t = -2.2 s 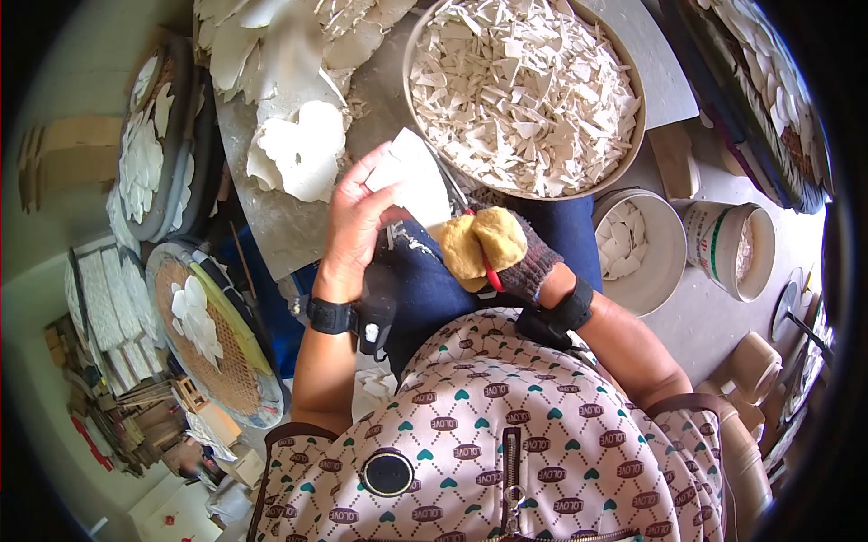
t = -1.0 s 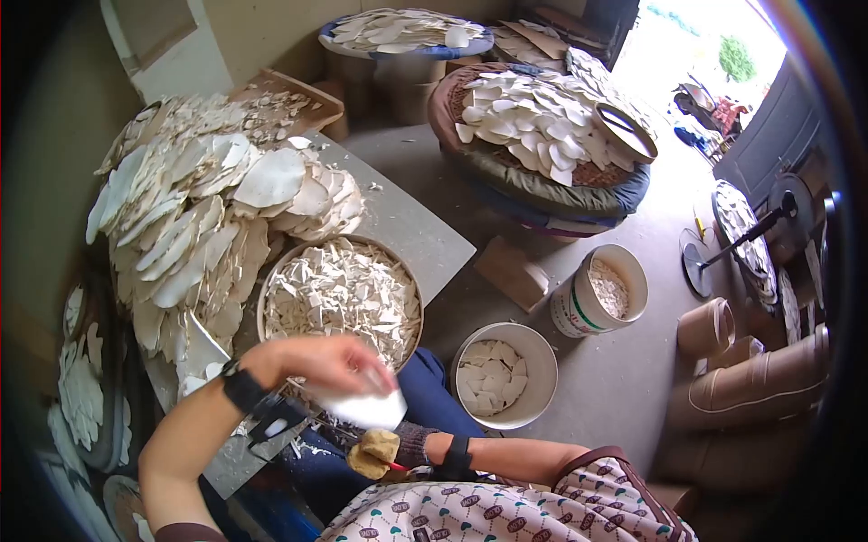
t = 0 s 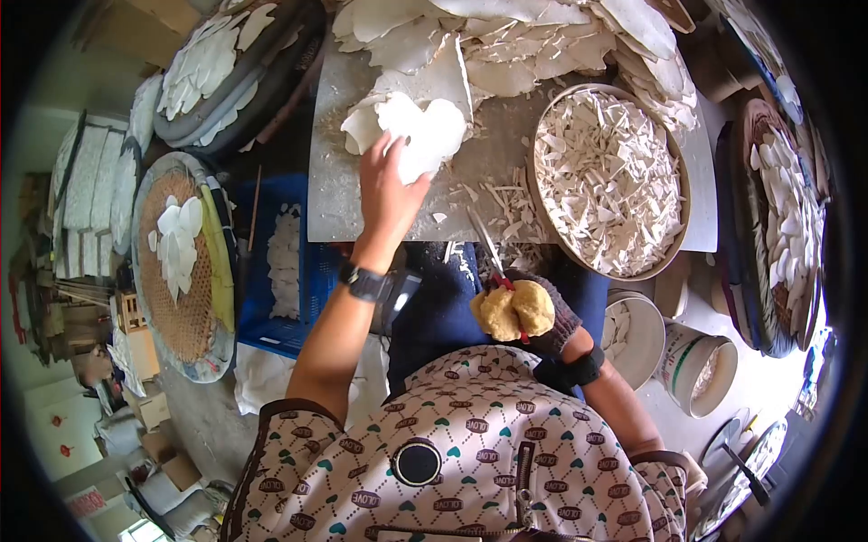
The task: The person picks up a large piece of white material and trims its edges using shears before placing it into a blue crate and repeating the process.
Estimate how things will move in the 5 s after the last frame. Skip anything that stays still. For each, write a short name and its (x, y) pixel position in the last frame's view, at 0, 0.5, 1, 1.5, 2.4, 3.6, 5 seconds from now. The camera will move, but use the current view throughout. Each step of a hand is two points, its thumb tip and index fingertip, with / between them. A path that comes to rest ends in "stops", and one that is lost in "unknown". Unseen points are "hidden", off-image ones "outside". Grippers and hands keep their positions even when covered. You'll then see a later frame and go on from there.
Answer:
shears with padded red handles: (505, 287) (507, 294) (517, 274) (531, 275) (528, 258) (530, 255) (508, 221)
large lobed white slice: (420, 134) (353, 125) (432, 168) (475, 207) (498, 185) (496, 155) (471, 144)
left hand: (422, 174)/(400, 141) (355, 152)/(358, 148) (412, 182)/(410, 166) (428, 176)/(435, 170) (475, 211)/(451, 178) (470, 165)/(448, 132) (460, 151)/(442, 113)
right hand: (501, 324)/(495, 293) (501, 320)/(497, 301) (513, 304)/(500, 288) (532, 305)/(522, 282) (521, 277)/(507, 265) (524, 275)/(511, 268) (501, 238)/(483, 236)

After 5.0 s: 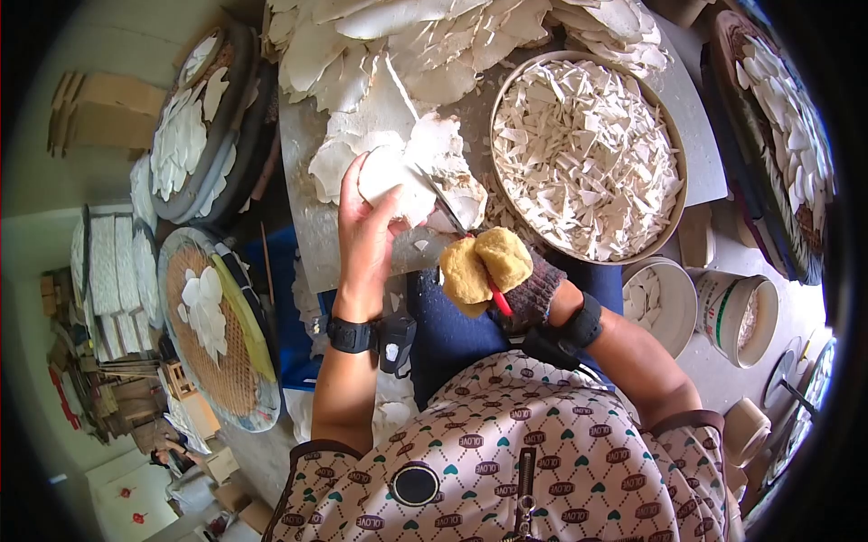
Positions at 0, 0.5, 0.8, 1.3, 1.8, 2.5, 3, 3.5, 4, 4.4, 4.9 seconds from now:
shears with padded red handles: (472, 244) (478, 245) (500, 262) (515, 285) (503, 282) (503, 296) (505, 279) (508, 288) (508, 278) (504, 275) (491, 300)
large lobed white slice: (403, 183) (414, 198) (443, 217) (460, 246) (433, 236) (437, 242) (441, 234) (439, 226) (456, 229) (461, 236) (391, 274)
left hand: (400, 189)/(377, 153) (414, 202)/(391, 159) (447, 221)/(429, 176) (466, 256)/(453, 204) (428, 244)/(411, 214) (428, 243)/(428, 215) (435, 235)/(410, 203) (437, 228)/(408, 202) (454, 232)/(431, 200) (459, 239)/(447, 205) (374, 275)/(361, 246)
right hand: (467, 264)/(450, 265) (467, 284)/(450, 268) (488, 288)/(473, 284) (501, 311)/(496, 303) (492, 317)/(485, 303) (493, 324)/(482, 311) (492, 316)/(481, 301) (496, 316)/(488, 306) (496, 310)/(489, 300) (492, 303)/(481, 297) (490, 329)/(481, 316)

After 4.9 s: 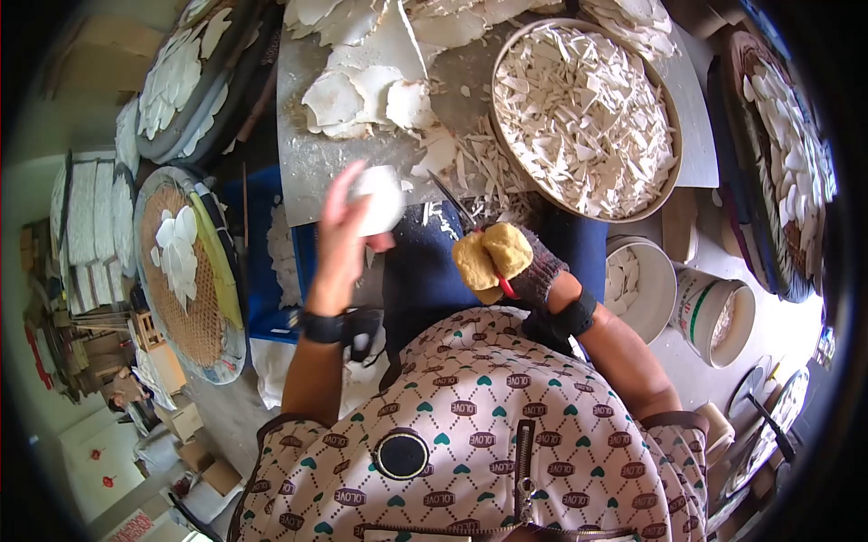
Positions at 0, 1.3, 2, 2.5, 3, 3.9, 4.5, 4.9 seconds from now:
shears with padded red handles: (479, 236) (468, 206) (461, 202) (468, 209) (476, 209) (482, 210) (477, 214) (477, 224)
ragged white slice fragment: (410, 104) (414, 131) (405, 149) (419, 150) (441, 159) (445, 179) (435, 157) (430, 168)
left hand: (360, 197)/(349, 169) (407, 144)/(374, 119) (404, 155)/(384, 131) (414, 159)/(395, 132) (432, 160)/(421, 137) (440, 177)/(439, 154) (430, 158)/(421, 138) (427, 166)/(416, 149)
right hand: (475, 266)/(466, 253) (455, 238)/(442, 222) (448, 232)/(435, 220) (457, 233)/(448, 226) (460, 244)/(457, 232) (462, 244)/(456, 231) (461, 248)/(457, 238) (468, 247)/(458, 244)

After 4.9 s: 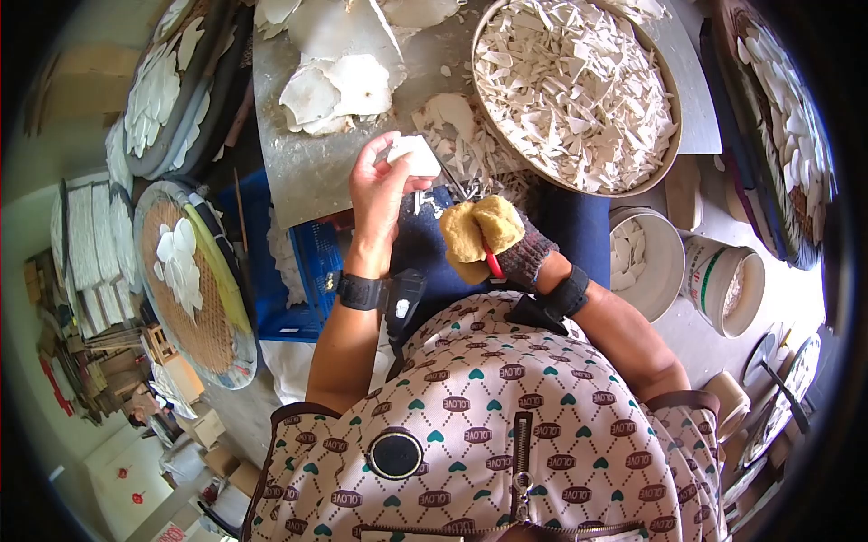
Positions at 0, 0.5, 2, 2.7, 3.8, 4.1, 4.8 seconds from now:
shears with padded red handles: (469, 210) (460, 231) (483, 193) stops
ragged white slice fragment: (414, 156) (291, 202) hidden hidden hidden hidden hidden
small curved white slice fragment: (450, 115) (450, 115) (439, 113) (425, 121) (433, 130) (432, 128) (436, 144)
left hand: (410, 154)/(398, 137) (289, 202)/(288, 177) (438, 132)/(409, 104) (424, 137)/(410, 112) (425, 131)/(410, 111) (423, 126)/(410, 108) (432, 136)/(433, 121)
right hand: (462, 235)/(451, 232) (464, 268)/(445, 255) (466, 232)/(454, 209) (473, 224)/(462, 209) (475, 213)/(461, 213) stops

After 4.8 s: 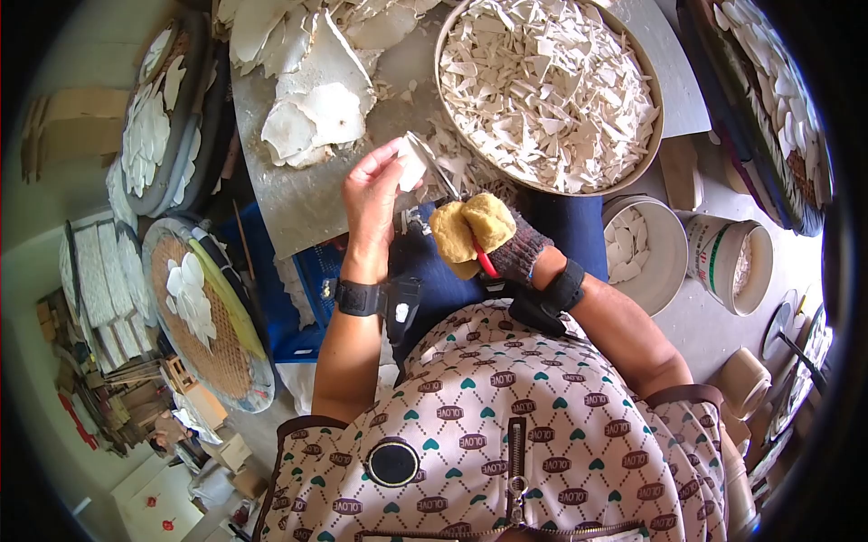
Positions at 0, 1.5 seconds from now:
shears with padded red handles: (462, 207) (429, 276)
left hand: (403, 159)/(403, 143) (317, 203)/(316, 190)
right hand: (449, 233)/(443, 231) (442, 301)/(427, 286)

